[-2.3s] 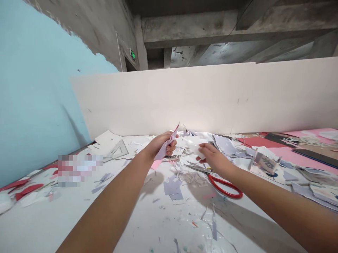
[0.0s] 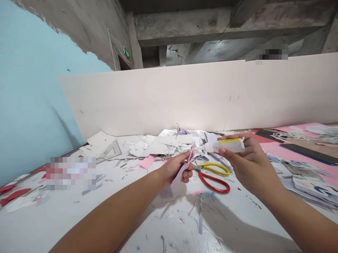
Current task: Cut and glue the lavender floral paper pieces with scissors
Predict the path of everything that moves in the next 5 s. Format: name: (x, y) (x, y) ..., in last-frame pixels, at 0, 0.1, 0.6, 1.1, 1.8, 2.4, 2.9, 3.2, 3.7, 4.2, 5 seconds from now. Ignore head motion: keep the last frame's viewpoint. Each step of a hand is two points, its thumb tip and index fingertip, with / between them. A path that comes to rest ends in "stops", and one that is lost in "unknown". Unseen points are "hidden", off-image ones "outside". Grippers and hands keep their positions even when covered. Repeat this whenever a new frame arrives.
lavender floral paper piece: (182, 172) (184, 173) (187, 186) (186, 187) stops
small glue bottle with yellow label: hidden (227, 145) (219, 148) (218, 150) (217, 152) (216, 153) (215, 153) (214, 154) (215, 154) (218, 152) (218, 154)
left hand: (190, 151)/(193, 161) (191, 154)/(195, 165) (193, 160)/(202, 179) (191, 161)/(201, 180) (190, 161)/(200, 181) (191, 162)/(199, 181) (193, 162)/(198, 181) (192, 162)/(198, 181) stops

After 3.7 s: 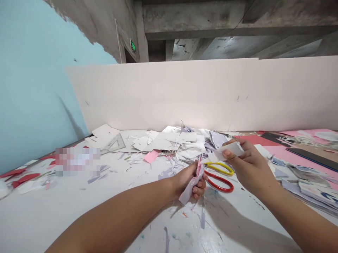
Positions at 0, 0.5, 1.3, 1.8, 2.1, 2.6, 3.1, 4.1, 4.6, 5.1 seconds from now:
small glue bottle with yellow label: (228, 151) (231, 149) (231, 152) (230, 153) (227, 154) (228, 155) (239, 156) (226, 161) stops
right hand: (223, 148)/(227, 149) (226, 147)/(231, 143) (224, 149)/(229, 145) (225, 148)/(229, 146) (221, 151)/(226, 147) (223, 151)/(231, 148) (230, 152)/(237, 147) (220, 161)/(224, 154) stops

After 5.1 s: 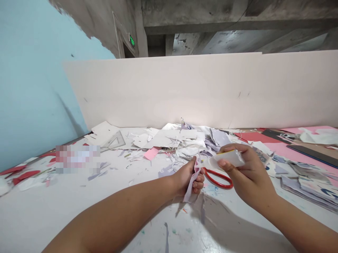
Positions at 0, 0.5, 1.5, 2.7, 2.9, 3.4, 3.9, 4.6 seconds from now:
small glue bottle with yellow label: (226, 160) (229, 159) (227, 164) (250, 158) (231, 160) (227, 159) (243, 160) (219, 145)
left hand: (196, 156)/(203, 173) (196, 156)/(203, 172) (196, 156)/(200, 174) (196, 156)/(203, 172) (197, 156)/(204, 172) (198, 158)/(204, 172) (198, 159)/(202, 172) (202, 160)/(204, 172)
right hand: (219, 158)/(224, 153) (222, 157)/(228, 150) (221, 161)/(227, 154) (240, 156)/(254, 149) (222, 158)/(230, 151) (222, 158)/(228, 150) (226, 160)/(235, 151) (220, 148)/(223, 152)

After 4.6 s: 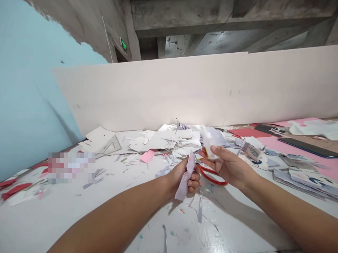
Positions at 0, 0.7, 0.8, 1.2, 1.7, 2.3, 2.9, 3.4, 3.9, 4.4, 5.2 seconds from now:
lavender floral paper piece: (186, 177) (188, 168) (192, 161) (190, 152) (191, 152) (199, 150) (196, 154) (198, 153) (195, 153) (199, 161) (183, 169)
small glue bottle with yellow label: (209, 144) (224, 151) (228, 150) (225, 152) (223, 155) (236, 144) (232, 147) (224, 154) (220, 154) (217, 154) (206, 165)
left hand: (195, 160)/(197, 171) (204, 167)/(209, 181) (205, 172)/(207, 177) (197, 158)/(198, 170) (198, 159)/(198, 174) (188, 150)/(187, 148) (190, 151)/(187, 150) (192, 162)/(187, 144) (185, 152)/(182, 146) (198, 162)/(197, 156) (181, 168)/(180, 163)
right hand: (209, 147)/(214, 150) (205, 158)/(213, 155) (209, 153)/(218, 151) (208, 152)/(217, 152) (211, 150)/(217, 149) (219, 145)/(225, 145) (214, 148)/(219, 148) (212, 149)/(220, 147) (208, 155)/(216, 150) (204, 163)/(207, 157) (199, 173)/(196, 167)

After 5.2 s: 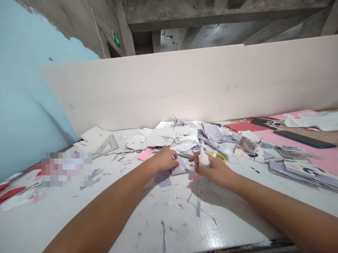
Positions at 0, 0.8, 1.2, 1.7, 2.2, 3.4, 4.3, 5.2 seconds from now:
lavender floral paper piece: (181, 166) (183, 167) (178, 158) (180, 163) (173, 148) (183, 131) (181, 142) (176, 138)
small glue bottle with yellow label: (203, 161) (205, 156) (203, 157) (209, 149) (200, 159) (191, 165) stops
tiny pale ribbon bow: hidden hidden hidden (183, 157) (183, 157) (183, 157) (181, 132) (181, 135)
left hand: (179, 164)/(177, 160) (185, 176)/(184, 161) (173, 158)/(177, 160) (179, 159)/(182, 157) (171, 146)/(172, 145) (182, 135)/(179, 128) (178, 143)/(180, 137) (172, 140)/(175, 133)
right hand: (196, 169)/(193, 163) (195, 158)/(196, 157) (194, 158)/(197, 158) (198, 153)/(202, 148) (194, 155)/(193, 153) (184, 141)/(191, 118) (181, 132)/(184, 139) (183, 136)/(183, 134)

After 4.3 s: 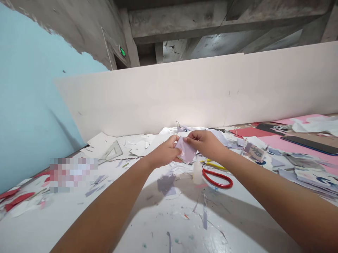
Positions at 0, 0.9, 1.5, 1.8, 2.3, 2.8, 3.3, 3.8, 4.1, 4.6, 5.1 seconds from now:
lavender floral paper piece: (186, 149) (181, 145) (179, 145) (179, 144) (181, 147) (178, 149) (176, 156) (173, 164) hidden hidden hidden
tiny pale ribbon bow: (185, 139) (186, 142) (190, 139) (187, 144) (190, 142) (196, 141) (187, 145) (185, 146) (187, 146) (184, 145) (182, 143)
left hand: (183, 151)/(185, 144) (177, 148)/(180, 140) (176, 147)/(177, 141) (176, 146)/(177, 139) (178, 149)/(180, 143) (174, 150)/(178, 145) (186, 150)/(190, 145) (182, 146)/(183, 149) (188, 150)/(186, 148) (184, 147)/(183, 150) (178, 146)/(179, 149)
right hand: (186, 140)/(189, 146) (188, 143)/(187, 141) (192, 140)/(192, 143) (188, 148)/(189, 145) (191, 143)/(191, 145) (197, 143)/(199, 147) (187, 147)/(187, 151) (187, 144)/(185, 146) (186, 144)/(186, 144) (183, 144)/(183, 144) (182, 145)/(182, 142)

